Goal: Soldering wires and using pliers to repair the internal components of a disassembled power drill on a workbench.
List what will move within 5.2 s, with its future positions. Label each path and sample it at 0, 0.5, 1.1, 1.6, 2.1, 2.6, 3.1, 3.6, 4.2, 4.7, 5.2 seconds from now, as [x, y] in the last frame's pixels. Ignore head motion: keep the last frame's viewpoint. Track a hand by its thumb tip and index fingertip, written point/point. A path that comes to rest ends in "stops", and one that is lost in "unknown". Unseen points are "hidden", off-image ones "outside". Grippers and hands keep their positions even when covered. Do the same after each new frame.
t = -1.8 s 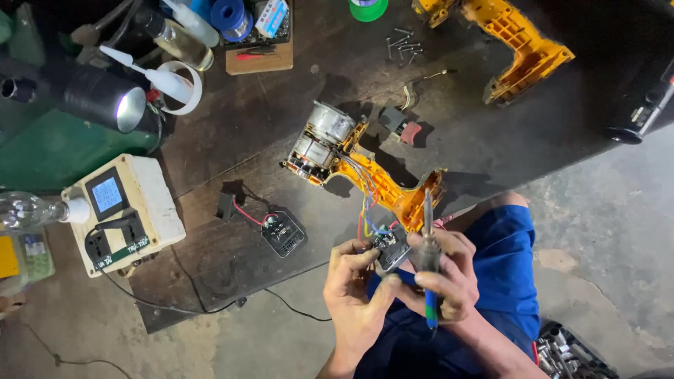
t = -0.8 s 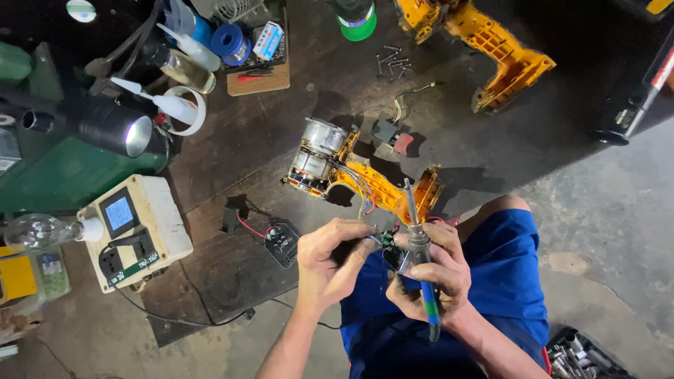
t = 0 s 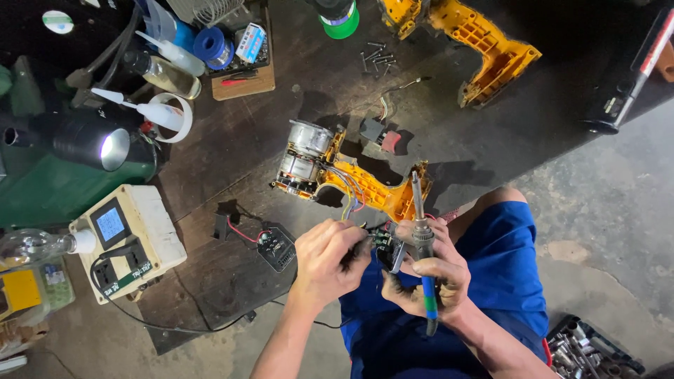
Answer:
left hand: [364, 236]/[362, 236] [368, 240]/[370, 231] [358, 236]/[362, 233] [341, 237]/[357, 233] [360, 236]/[360, 237] [357, 234]/[357, 252] [361, 231]/[358, 256] [361, 229]/[360, 245] [362, 229]/[368, 234] [363, 231]/[368, 238] [367, 240]/[372, 237]
right hand: [387, 267]/[416, 265] [386, 264]/[428, 261] [370, 256]/[419, 252] [383, 254]/[407, 235] [384, 258]/[391, 241] [383, 274]/[422, 259] [387, 277]/[431, 255] [388, 284]/[436, 258] [389, 283]/[432, 259] [386, 278]/[429, 258] [383, 267]/[432, 244]

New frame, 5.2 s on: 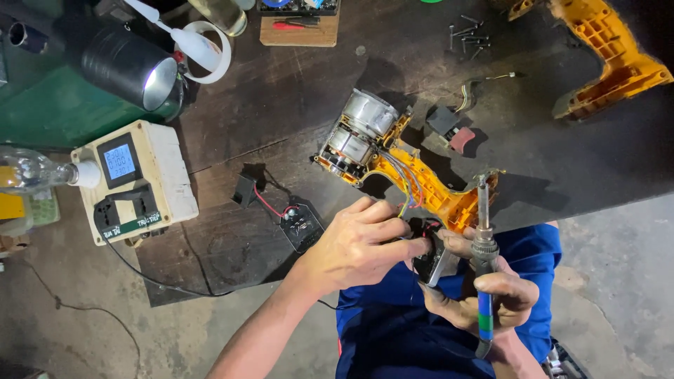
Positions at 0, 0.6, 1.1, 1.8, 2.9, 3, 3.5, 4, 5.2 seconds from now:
blue-handled soldering iron: [485, 265] [483, 266] [483, 266] [461, 289] [473, 307] [481, 305] [525, 288] [557, 276] [447, 369]
black circuit board wired to the drill: [429, 258] [427, 259] [427, 258] [411, 257] [403, 253] stops
blue spool of solder wire: outside outside outside outside outside outside outside outside [383, 352]
left hand: [419, 247]/[424, 244] [412, 239]/[416, 241] [404, 232]/[402, 245] [403, 293]/[393, 272] [389, 281]/[377, 263] [390, 283]/[378, 263] [275, 110]/[278, 100] outside [391, 377]/[369, 332]
right hand: [418, 273]/[485, 265] [418, 264]/[477, 258] [419, 277]/[488, 275] [402, 292]/[451, 305] [422, 310]/[461, 320] [429, 314]/[469, 318] unknown

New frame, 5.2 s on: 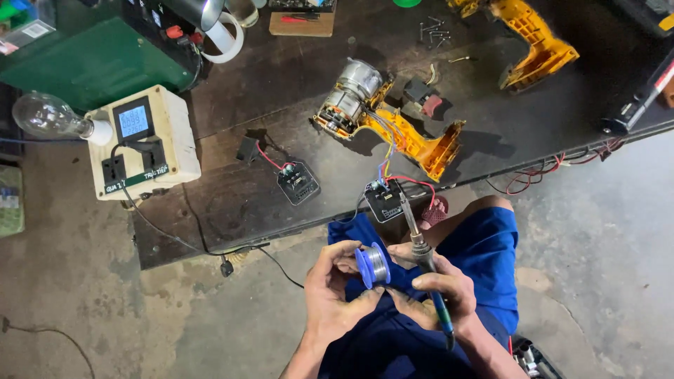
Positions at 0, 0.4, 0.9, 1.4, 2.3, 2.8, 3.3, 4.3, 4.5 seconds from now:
blue-handled soldering iron: [428, 267] [425, 263] [431, 248] [427, 247] [435, 257] [435, 260] [441, 256] [430, 215] [427, 216]
blue spool of solder wire: [373, 265] [372, 264] [378, 260] [381, 260] [391, 264] [388, 265] [395, 270] [366, 259] [356, 252]
left hand: [380, 286]/[361, 248] [383, 288]/[361, 251] [387, 278]/[368, 246] [384, 278]/[374, 247] [390, 274]/[397, 253] [393, 274]/[387, 254] [397, 275]/[400, 261] [389, 256]/[381, 254] [379, 245]/[373, 248]
right hand: [391, 295]/[417, 282] [387, 288]/[416, 276] [400, 279]/[421, 260] [397, 273]/[420, 257] [410, 260]/[432, 267] [402, 271]/[432, 267] [417, 260]/[442, 265] [410, 223]/[422, 221] [405, 221]/[416, 219]

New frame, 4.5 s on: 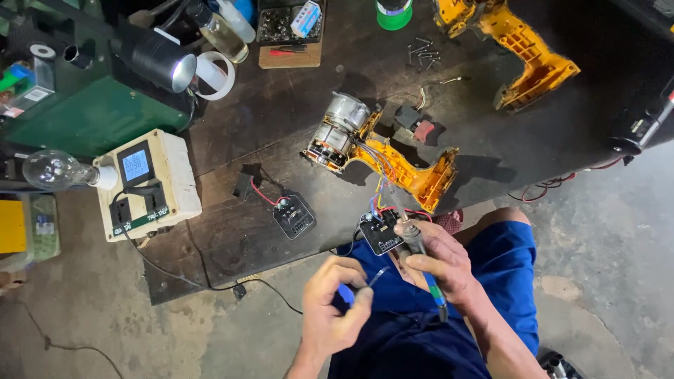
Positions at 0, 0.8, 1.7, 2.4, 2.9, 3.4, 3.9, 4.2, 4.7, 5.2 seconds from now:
blue-handled soldering iron: [419, 253] [417, 251] [456, 243] [469, 267] [454, 265] [452, 264] [450, 269] [450, 266] stops
blue spool of solder wire: [345, 296] [340, 253] [337, 239] [356, 247] stops
left hand: [369, 288]/[362, 292] [354, 258]/[349, 255] [359, 242]/[353, 239] [373, 233]/[375, 237] stops
right hand: [398, 256]/[407, 258] [383, 249]/[409, 258] [427, 277]/[447, 258] [447, 262]/[457, 256] [437, 255]/[443, 251] [432, 259]/[440, 253] [429, 259]/[437, 255] [432, 259]/[444, 251] stops

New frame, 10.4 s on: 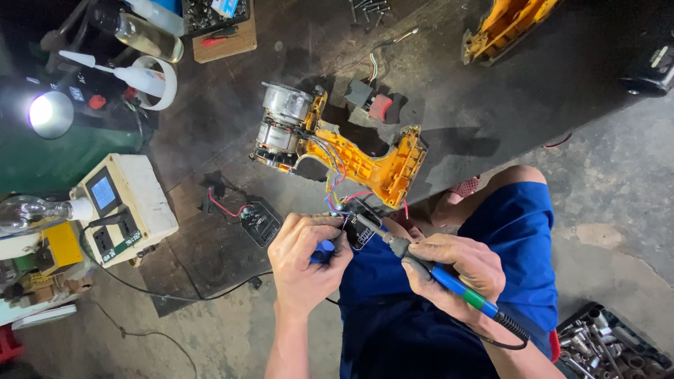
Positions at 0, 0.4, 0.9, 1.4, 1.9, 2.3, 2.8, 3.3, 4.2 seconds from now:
blue-handled soldering iron: [428, 268] [428, 267] [431, 267] [429, 267] [426, 269] [424, 273] [425, 271] [430, 268] [459, 263]
right hand: [401, 259]/[414, 247] [401, 259]/[415, 248] [403, 257]/[417, 246] [403, 259]/[416, 247] [399, 265]/[410, 252] [396, 264]/[408, 256] [394, 263]/[406, 253] [402, 260]/[414, 251] [469, 295]/[440, 262]

